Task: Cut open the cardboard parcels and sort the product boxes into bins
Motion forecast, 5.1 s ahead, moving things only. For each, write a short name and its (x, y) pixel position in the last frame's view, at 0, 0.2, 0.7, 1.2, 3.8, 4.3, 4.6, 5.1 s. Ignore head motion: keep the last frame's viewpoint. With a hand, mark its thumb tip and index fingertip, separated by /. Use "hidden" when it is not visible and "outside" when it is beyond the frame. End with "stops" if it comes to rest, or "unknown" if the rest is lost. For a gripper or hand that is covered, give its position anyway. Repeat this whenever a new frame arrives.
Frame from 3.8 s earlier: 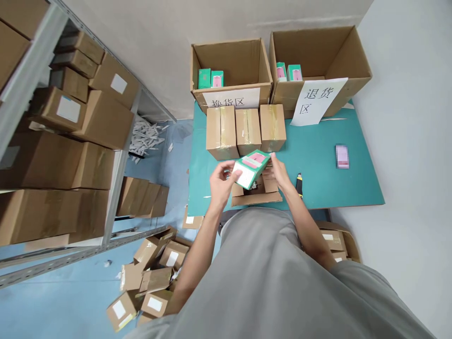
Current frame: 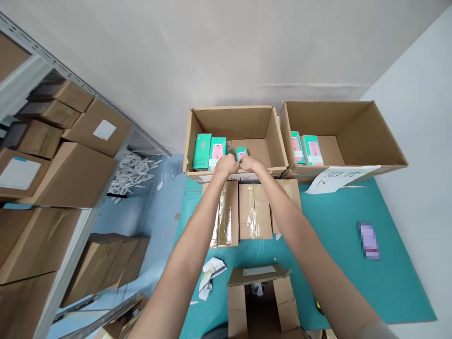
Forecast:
green and pink product box: (242, 154) (241, 157) (244, 166) hidden hidden hidden hidden hidden
open cardboard box with flaps: (263, 303) (263, 303) (263, 303) (263, 303) outside outside outside hidden
crumpled white paper: (210, 276) (210, 276) (210, 276) (217, 267) hidden hidden hidden hidden
left hand: (234, 164)/(237, 164) (233, 160)/(240, 155) (208, 285)/(208, 274) (218, 282)/(218, 266) outside outside outside (227, 321)/(229, 318)
right hand: (235, 165)/(236, 164) (242, 156)/(237, 156) (303, 269)/(297, 264) (303, 291)/(297, 278) unknown

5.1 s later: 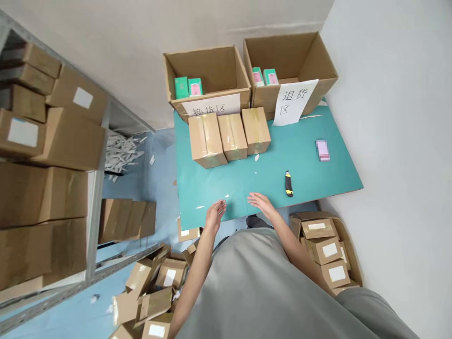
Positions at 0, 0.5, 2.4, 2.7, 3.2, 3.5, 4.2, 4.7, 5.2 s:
small taped parcel with white labels: (256, 130) (257, 125) (234, 190) (231, 185) (227, 190) (228, 191) (225, 192) (231, 190) (245, 189)
left hand: (220, 202)/(221, 201) (249, 173)/(248, 172) (218, 207)/(217, 196) (217, 201)/(214, 194) (207, 203)/(211, 204) (213, 213)/(213, 207) (203, 198)/(205, 199) (210, 197)/(212, 196) (259, 203)/(257, 191)
right hand: (251, 194)/(249, 195) (249, 141)/(262, 134) (246, 202)/(254, 192) (244, 196)/(248, 190) unknown

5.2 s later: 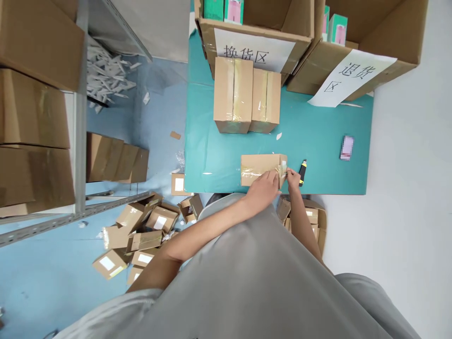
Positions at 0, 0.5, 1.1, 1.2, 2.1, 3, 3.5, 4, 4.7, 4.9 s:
small taped parcel with white labels: (263, 169) (241, 167) (213, 162) (213, 162) (238, 164) (242, 161) (242, 158) (239, 163) (234, 175) (234, 175)
left hand: (279, 190)/(279, 177) (218, 169)/(218, 172) (190, 168)/(190, 168) (190, 168)/(190, 167) (219, 170)/(214, 163) (220, 176)/(218, 173) (220, 143)/(216, 148) (219, 152)/(214, 156) (223, 115)/(211, 104) (227, 117)/(217, 107)
right hand: (288, 165)/(283, 170) (264, 167)/(264, 169) (196, 167)/(193, 167) (195, 166)/(193, 165) (263, 167)/(262, 167) (264, 177)/(263, 179) (267, 149)/(268, 158) (263, 155)/(267, 166) (260, 121)/(271, 119) (260, 118)/(270, 118)

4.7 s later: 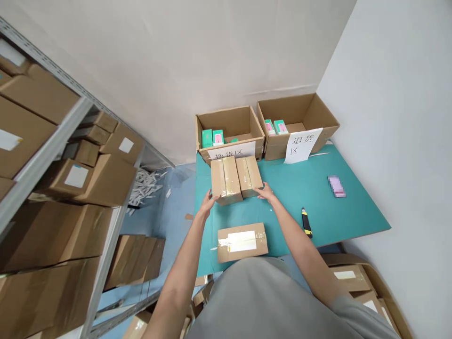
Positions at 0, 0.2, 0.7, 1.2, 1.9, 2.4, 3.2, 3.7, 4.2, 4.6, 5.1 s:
small taped parcel with white labels: (242, 242) (242, 242) (242, 242) (245, 240) (257, 234) (260, 232) (260, 232) (256, 229) (254, 230) (253, 232) (245, 234)
small taped cardboard parcel: (249, 176) (251, 175) (269, 169) stops
larger taped cardboard parcel: (226, 180) (227, 180) (246, 173) stops
yellow and black utility knife: (306, 222) (306, 222) (306, 219) (306, 215) (265, 215) (238, 241) (232, 241) (278, 227) (286, 221) (293, 221) (281, 233)
left hand: (222, 194)/(213, 188) (225, 194)/(218, 188) (246, 187)/(236, 181) (220, 230)/(210, 226) (242, 246)/(233, 224) (235, 247)/(234, 227) (235, 247)/(237, 230) (236, 241)/(234, 227) (240, 227)/(235, 225) (237, 227)/(234, 227) (220, 230)/(218, 232)
right hand: (250, 188)/(260, 183) (251, 186)/(260, 182) (270, 181)/(277, 178) (302, 220)/(309, 214) (268, 215)/(269, 216) (243, 243)/(246, 238) (243, 238)/(243, 237) (282, 226)/(283, 225) (286, 224)/(286, 223) (295, 224)/(292, 223) (272, 228)/(278, 233)

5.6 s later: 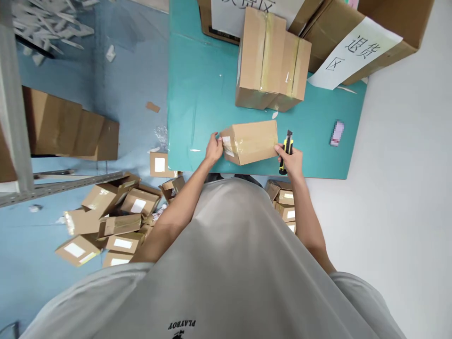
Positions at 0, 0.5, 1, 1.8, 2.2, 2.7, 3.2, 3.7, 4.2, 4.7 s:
yellow and black utility knife: (286, 152) (277, 159) (240, 154) (234, 160) (237, 166) (282, 153) (275, 150) (273, 151) (275, 156) (273, 152)
left hand: (223, 135)/(220, 132) (236, 133)/(237, 127) (235, 135)/(238, 128) (236, 132)/(238, 129) (233, 132)/(235, 127) (269, 141)/(271, 139) (269, 140)/(267, 141) stops
right hand: (273, 144)/(275, 147) (271, 154)/(268, 159) (237, 155)/(241, 145) (236, 165)/(239, 158) (239, 175)/(239, 167) (281, 151)/(278, 144) (277, 151)/(274, 142) (275, 156)/(275, 147) stops

